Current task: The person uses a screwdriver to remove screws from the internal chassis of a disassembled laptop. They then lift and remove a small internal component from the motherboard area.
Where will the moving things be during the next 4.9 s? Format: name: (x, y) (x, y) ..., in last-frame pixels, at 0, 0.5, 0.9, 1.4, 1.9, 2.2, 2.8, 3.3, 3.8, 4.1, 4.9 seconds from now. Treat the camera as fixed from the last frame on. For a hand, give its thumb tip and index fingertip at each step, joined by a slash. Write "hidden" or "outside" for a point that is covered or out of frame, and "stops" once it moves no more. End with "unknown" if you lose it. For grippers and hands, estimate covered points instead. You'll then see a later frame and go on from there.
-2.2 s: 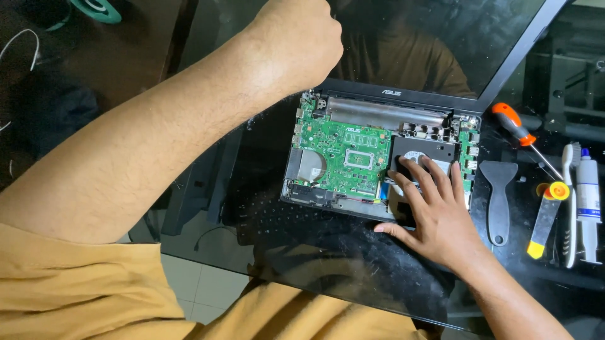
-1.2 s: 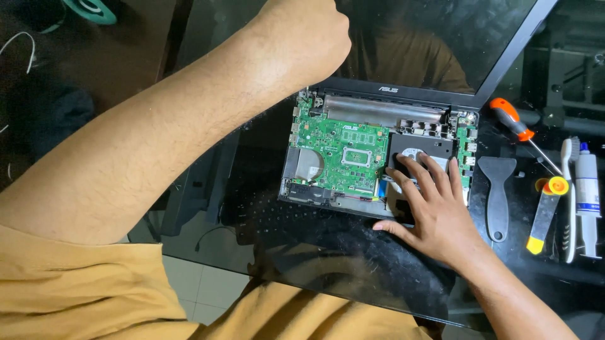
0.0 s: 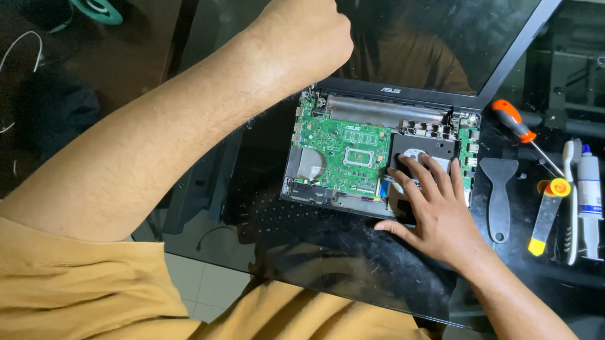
thin screwdriver with yellow tape: (309, 82) (308, 82) (307, 81) (380, 165) (378, 162) (388, 175) (381, 183) (344, 115) (359, 117) (362, 119) hidden
left hand: (300, 42)/(290, 57) (300, 43)/(288, 59) (280, 45)/(264, 69) (350, 156)/(342, 157) (351, 163)/(354, 165) (364, 177)/(372, 177) (368, 185)/(374, 184) (325, 112)/(319, 109) (329, 101)/(346, 103) (331, 98)/(347, 104) (413, 105)/(396, 109)
right hand: (378, 228)/(392, 172) (377, 228)/(392, 172) (380, 230)/(395, 171) (440, 182)/(444, 166) (441, 182)/(468, 184) (412, 194)/(417, 190) (408, 185)/(420, 192) (396, 195)/(423, 155) stops

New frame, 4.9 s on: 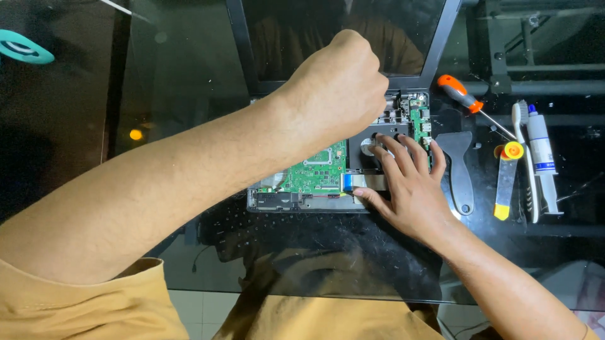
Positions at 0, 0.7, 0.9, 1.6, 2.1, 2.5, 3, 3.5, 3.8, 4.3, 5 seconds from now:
left hand: (353, 98)/(338, 104) (378, 95)/(375, 92) (368, 104)/(358, 94) (347, 92)/(343, 88) (345, 88)/(341, 91) (353, 90)/(347, 86) (347, 88)/(341, 87) (351, 94)/(339, 90) (359, 85)/(356, 89) (359, 80)/(349, 89) (356, 86)/(346, 92)
right hand: (355, 192)/(374, 148) (354, 190)/(372, 147) (354, 190)/(372, 146) (353, 191)/(369, 149) (353, 191)/(369, 150) (353, 192)/(369, 149) (353, 192)/(369, 149) (352, 198)/(366, 152) (346, 216)/(348, 178) (357, 226)/(346, 183) (360, 224)/(350, 167)

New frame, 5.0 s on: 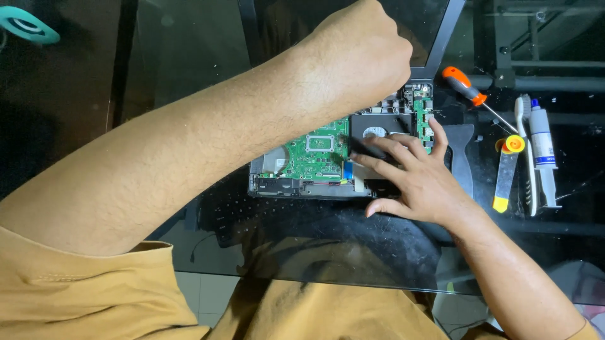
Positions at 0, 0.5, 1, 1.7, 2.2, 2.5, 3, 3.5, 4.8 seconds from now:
thin screwdriver with yellow tape: hidden (352, 96) (347, 149) (352, 163) (302, 127) (263, 143) (266, 145) (268, 145) hidden
left hand: (364, 72)/(354, 79) (333, 71)/(322, 73) (317, 147)/(313, 146) (334, 161)/(335, 165) (281, 132)/(276, 129) (246, 143)/(243, 139) (252, 146)/(247, 143) (252, 138)/(248, 144) (291, 125)/(285, 154)
right hand: (363, 211)/(355, 155) (413, 142)/(423, 123) (409, 157)/(414, 141) (373, 167)/(377, 159) (374, 172)/(393, 143) (367, 209)/(372, 136) (366, 210)/(372, 138) stops

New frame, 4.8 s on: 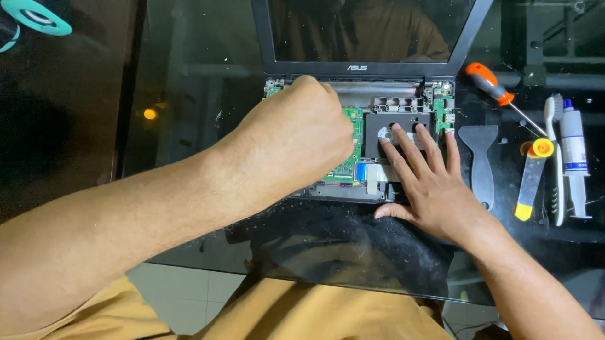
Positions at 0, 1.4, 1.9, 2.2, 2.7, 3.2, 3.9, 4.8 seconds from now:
thin screwdriver with yellow tape: hidden hidden hidden hidden hidden hidden (314, 131) (342, 153)
left hand: (297, 122)/(290, 153) (295, 119)/(292, 152) (283, 120)/(294, 135) (275, 120)/(294, 140) (274, 127)/(281, 154) (279, 122)/(281, 157) (291, 122)/(263, 134) (319, 155)/(316, 161)
right hand: (374, 213)/(384, 140) (433, 152)/(445, 105) (451, 163)/(454, 119) (452, 164)/(454, 118) (455, 162)/(454, 118) (455, 163)/(454, 115) (440, 150)/(447, 123) (411, 163)/(421, 161)

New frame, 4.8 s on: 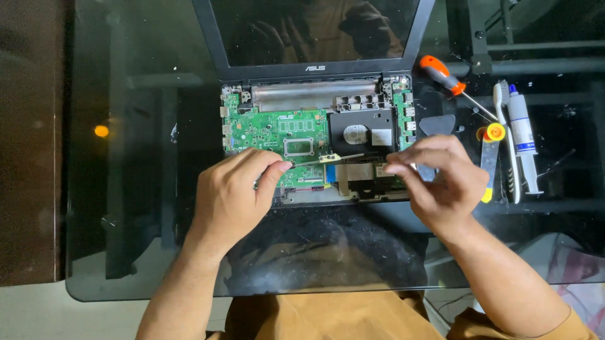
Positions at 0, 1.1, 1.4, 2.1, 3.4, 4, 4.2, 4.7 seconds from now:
thin screwdriver with yellow tape: (312, 161) (266, 153) (272, 168) (272, 171) (268, 171) (273, 172) (275, 171) hidden
blue-tipped flat ribbon cable: (349, 173) (349, 173) (349, 173) (349, 173) (347, 173) (362, 172) (356, 174) (359, 176)
left hand: (288, 166)/(287, 172) (248, 159)/(241, 150) (244, 162)/(249, 165) (237, 165)/(249, 168) (249, 169)/(244, 168) (232, 160)/(248, 169) (230, 159)/(248, 170) (307, 165)/(280, 199)
right hand: (381, 165)/(391, 162) (351, 206)/(358, 144) (351, 218)/(340, 160) (336, 200)/(341, 168) (337, 195)/(346, 166) (354, 211)/(359, 162) (354, 213)/(358, 165) (411, 208)/(404, 132)

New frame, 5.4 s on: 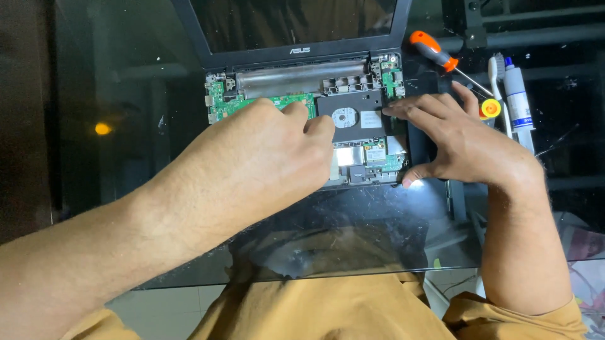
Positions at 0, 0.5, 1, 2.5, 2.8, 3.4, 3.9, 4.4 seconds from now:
thin screwdriver with yellow tape: hidden hidden hidden hidden hidden hidden (275, 141) (288, 144)
left hand: (271, 139)/(274, 158) (267, 133)/(279, 146) (274, 136)/(271, 166) (271, 131)/(270, 178) (275, 131)/(278, 177) (254, 123)/(242, 175) (242, 137)/(228, 154) (260, 143)/(246, 156)
right hand: (404, 188)/(387, 114) (408, 186)/(384, 115) (405, 189)/(386, 117) (406, 187)/(385, 115) (406, 188)/(386, 116) (406, 187)/(387, 116) (362, 153)/(366, 128) (360, 143)/(370, 129)

